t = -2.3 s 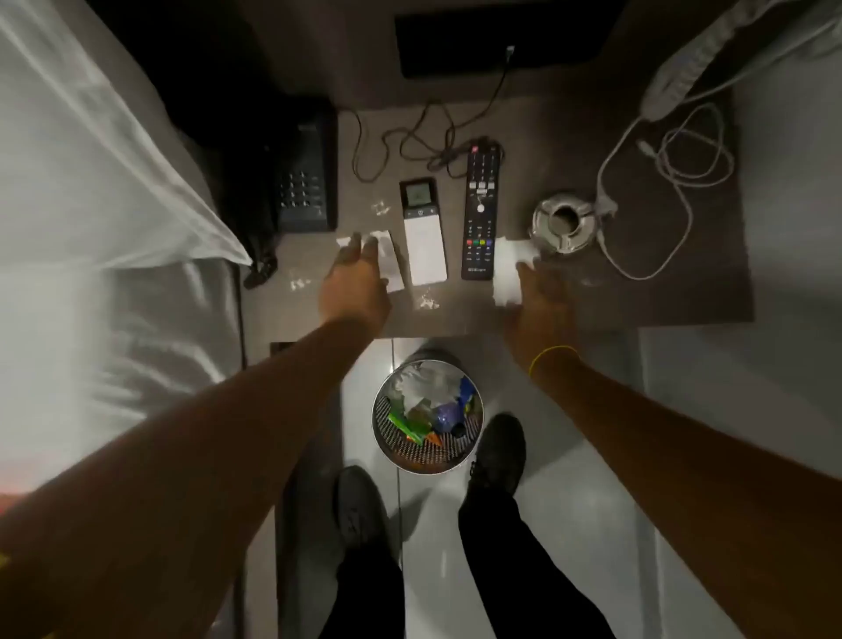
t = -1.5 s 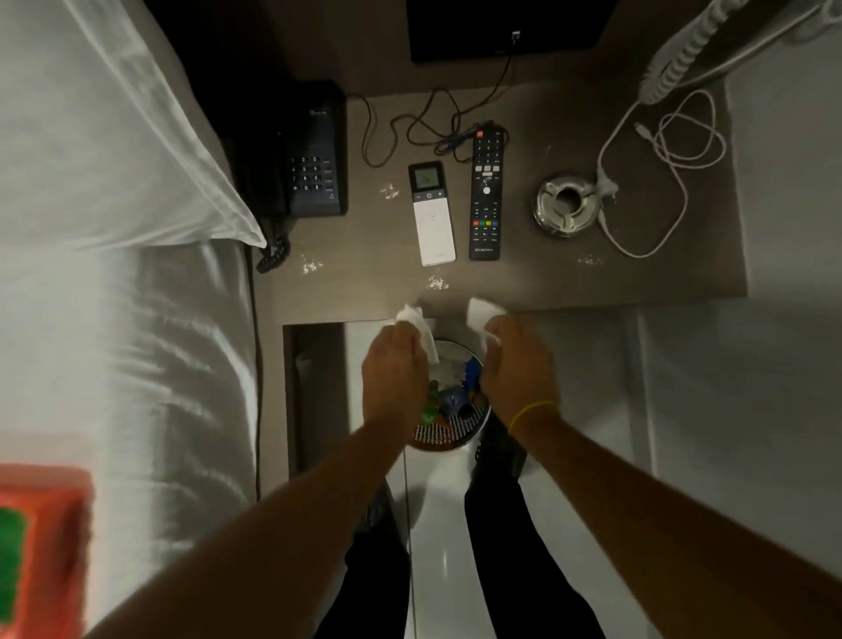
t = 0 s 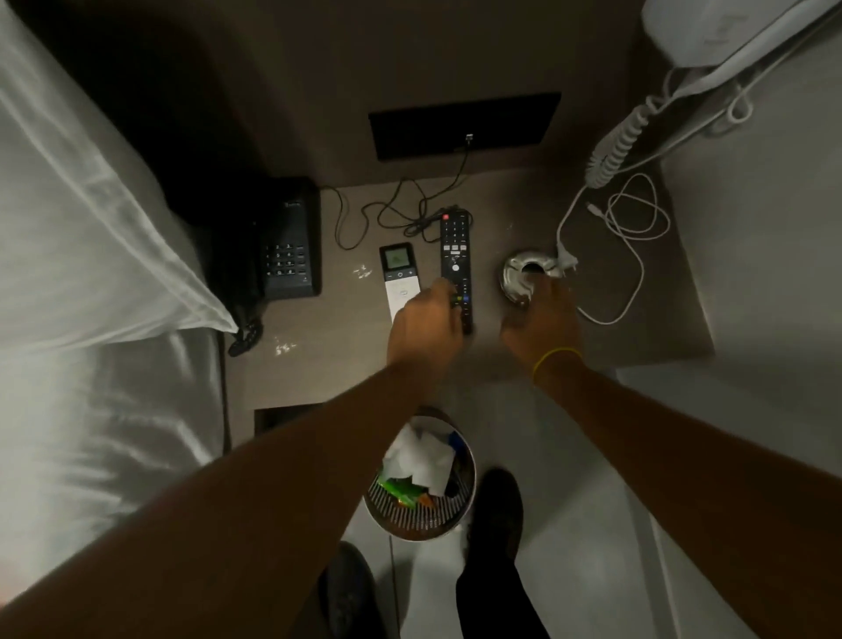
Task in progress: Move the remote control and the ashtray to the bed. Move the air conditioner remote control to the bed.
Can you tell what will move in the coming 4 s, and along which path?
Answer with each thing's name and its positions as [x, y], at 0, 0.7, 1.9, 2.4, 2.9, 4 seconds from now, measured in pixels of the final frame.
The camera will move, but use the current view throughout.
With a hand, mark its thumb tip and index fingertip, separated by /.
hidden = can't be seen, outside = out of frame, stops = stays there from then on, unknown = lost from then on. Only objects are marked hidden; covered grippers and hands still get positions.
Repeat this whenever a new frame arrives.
black TV remote: [457, 267] [457, 254] [65, 404] [16, 457] outside outside
round metal ashtray: [531, 275] [530, 271] [144, 379] outside outside outside
white air conditioner remote: [401, 283] [401, 283] [401, 283] [401, 283] [401, 283] [386, 298]
left hand: [453, 308]/[449, 292] [479, 272]/[451, 233] [76, 412]/outside unknown
right hand: [512, 322]/[529, 285] [519, 304]/[535, 245] [141, 434]/[141, 325] outside [239, 374]/[233, 335] [410, 327]/[401, 309]

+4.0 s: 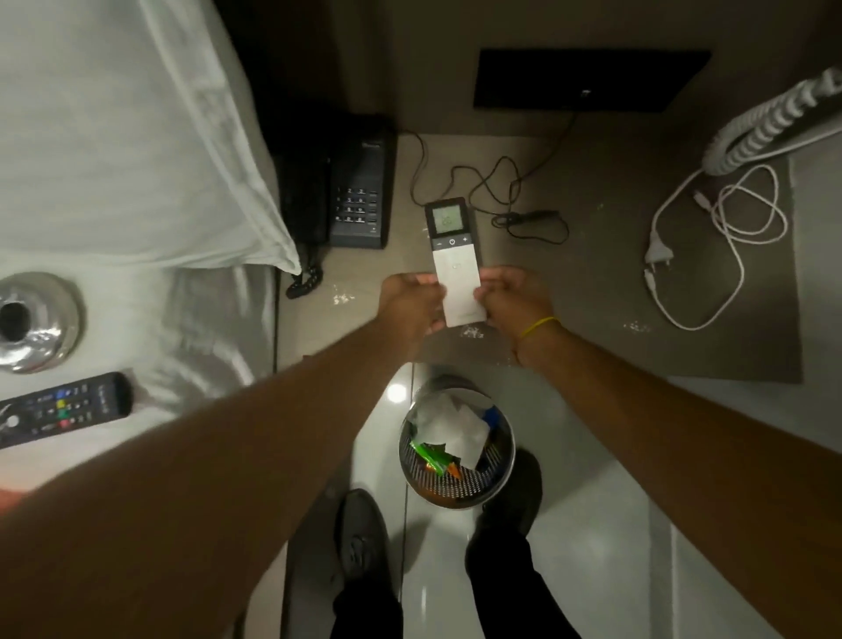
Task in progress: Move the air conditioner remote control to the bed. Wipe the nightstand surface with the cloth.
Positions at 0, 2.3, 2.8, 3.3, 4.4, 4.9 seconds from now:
white air conditioner remote: [455, 262] [29, 464] stops
green cloth: hidden outside outside hidden [460, 358] [441, 190]
left hand: [441, 292]/[438, 283] outside outside outside [438, 300]/[419, 289] [330, 307]/[325, 275]

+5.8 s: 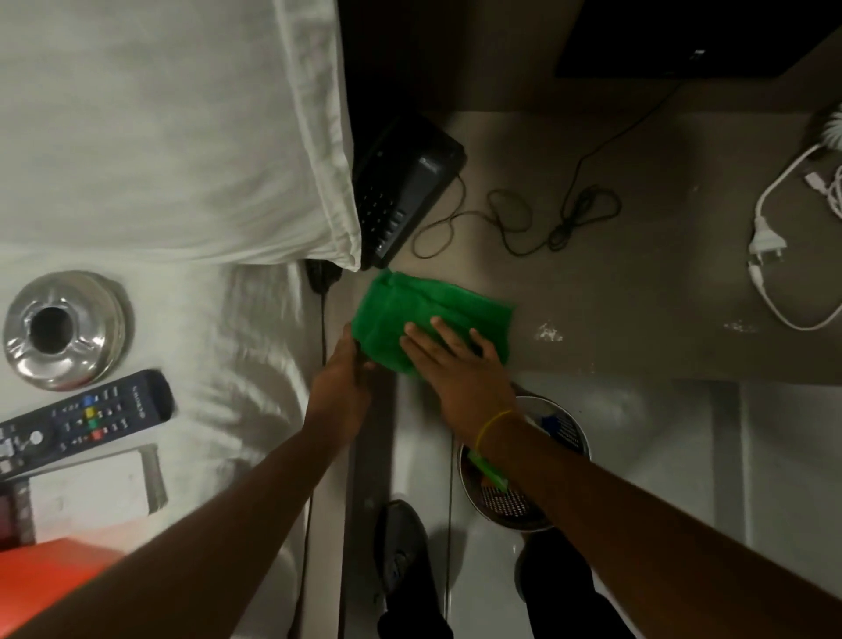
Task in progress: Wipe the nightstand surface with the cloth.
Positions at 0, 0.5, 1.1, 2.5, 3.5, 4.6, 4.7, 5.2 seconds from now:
green cloth: [432, 323] [440, 279] [734, 312] [641, 329] outside [692, 156] [669, 204] [750, 152]
white cord with plug: [796, 231] [796, 231] [796, 231] [796, 231] outside outside stops
left hand: [366, 366]/[354, 322] [365, 362]/[345, 321] [365, 369]/[342, 321] [370, 365]/[354, 315] [540, 319]/[522, 267] stops
right hand: [449, 384]/[409, 336] [419, 339]/[403, 284] [686, 362]/[715, 296] [646, 401]/[622, 336] outside [665, 219]/[660, 161] [674, 263]/[640, 214] [714, 193]/[721, 144]

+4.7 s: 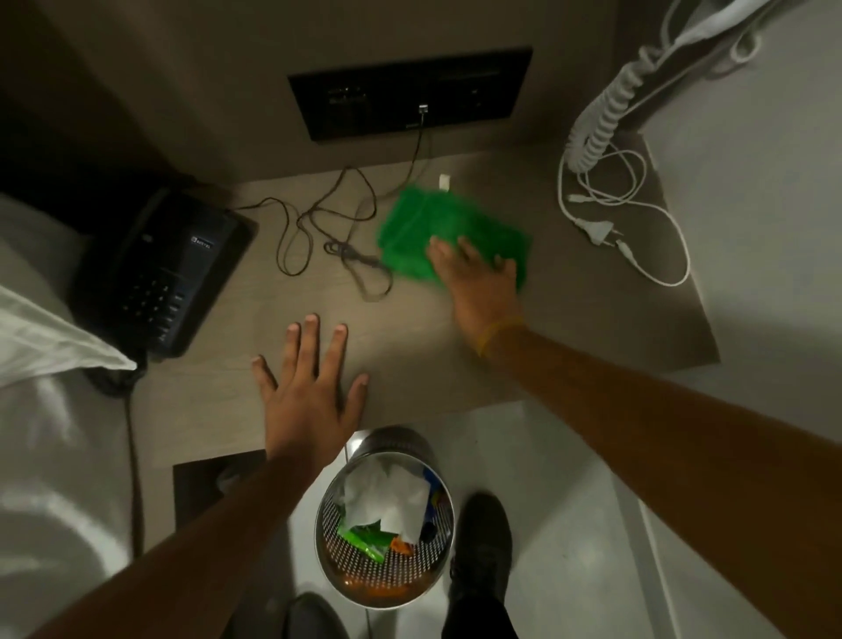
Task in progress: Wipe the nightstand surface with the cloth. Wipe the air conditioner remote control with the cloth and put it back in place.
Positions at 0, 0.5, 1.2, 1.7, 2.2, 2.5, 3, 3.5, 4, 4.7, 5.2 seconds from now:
white air conditioner remote: hidden hidden outside outside outside outside outside outside outside outside [158, 602]
green cloth: [453, 240] [510, 183] [444, 437] [157, 507] outside outside outside outside outside outside [137, 502]
left hand: [358, 374]/[333, 325] [358, 373]/[332, 326] [376, 392]/[377, 347] [71, 447]/[137, 416] outside outside outside outside outside outside outside/[223, 548]
right hand: [471, 293]/[433, 253] [494, 222]/[488, 179] [443, 417]/[414, 394] [193, 549]/[119, 453] outside outside unknown

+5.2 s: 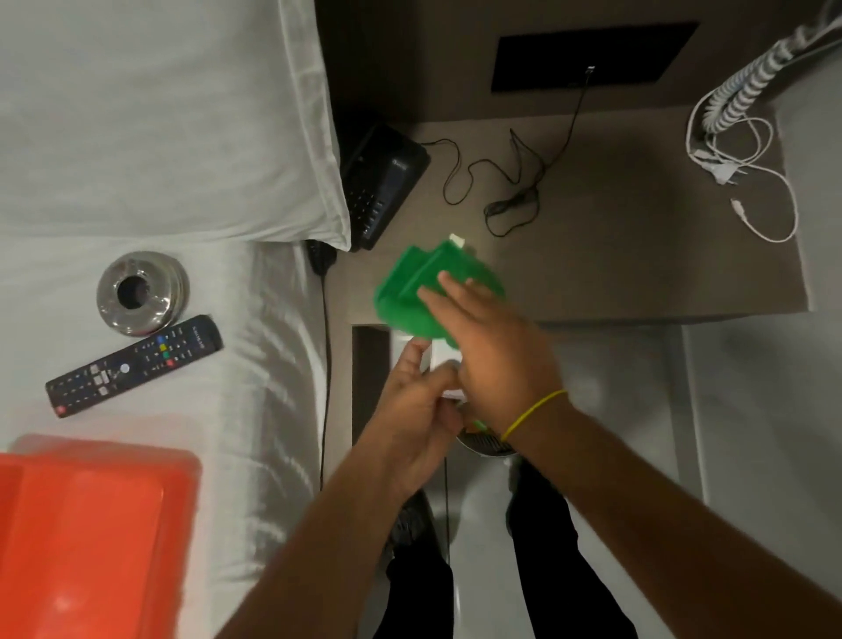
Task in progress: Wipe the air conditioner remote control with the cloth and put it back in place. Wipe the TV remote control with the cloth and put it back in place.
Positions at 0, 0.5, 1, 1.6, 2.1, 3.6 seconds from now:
black TV remote: [134, 366] [134, 366] [134, 366] [134, 366] [134, 366] [279, 326]
white air conditioner remote: [445, 345] [456, 339] [458, 321] [471, 279] [476, 249] [478, 246]
green cloth: [434, 292] [444, 283] [443, 269] [548, 344] [578, 364] [463, 327]
left hand: [471, 379]/[465, 335] [477, 394]/[462, 323] [481, 380]/[466, 296] [474, 298]/[477, 291] [468, 264]/[462, 264] [329, 305]/[312, 287]
right hand: [461, 359]/[430, 291] [491, 324]/[446, 270] [491, 318]/[449, 266] [568, 351]/[539, 316] [591, 378]/[568, 340] [477, 344]/[451, 295]

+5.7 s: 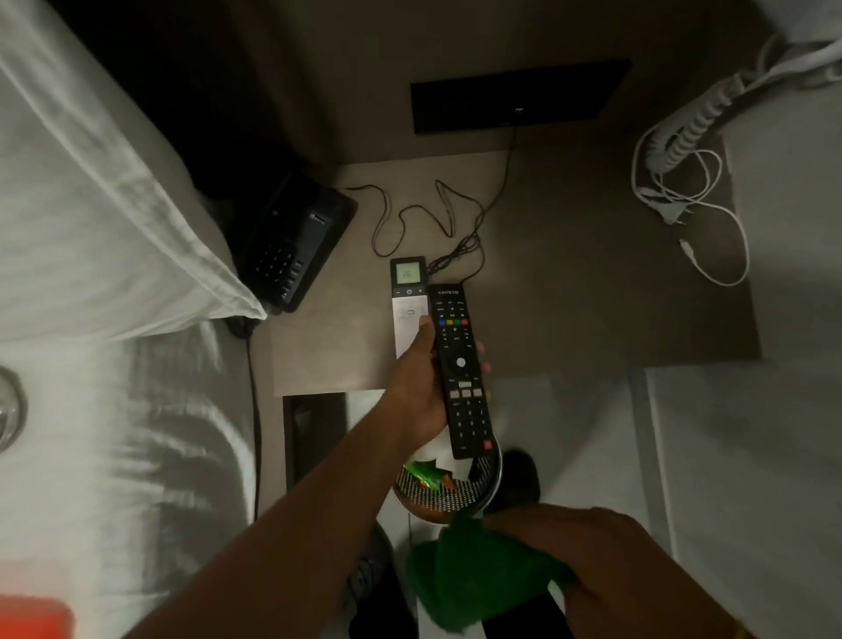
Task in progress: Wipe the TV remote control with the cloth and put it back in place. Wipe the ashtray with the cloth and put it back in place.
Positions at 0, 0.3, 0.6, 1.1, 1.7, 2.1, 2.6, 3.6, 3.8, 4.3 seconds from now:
black TV remote: [460, 370] [499, 331] [496, 315] [524, 305] [520, 311] stops
round metal ashtray: [5, 408] [5, 408] [5, 408] [5, 408] [5, 408] outside [73, 389] [445, 394] hidden hidden
green cloth: hidden [546, 470] [558, 404] [587, 414] [461, 435] [294, 493] [344, 496] [446, 349] [417, 393] [455, 363]
left hand: [429, 323]/[470, 337] [488, 293]/[505, 311] [482, 284]/[494, 288] [513, 273]/[510, 279] [299, 332]/[311, 332] outside [70, 415]/[82, 384] [401, 363]/[464, 357] [382, 369]/[439, 373] [423, 347]/[457, 344]

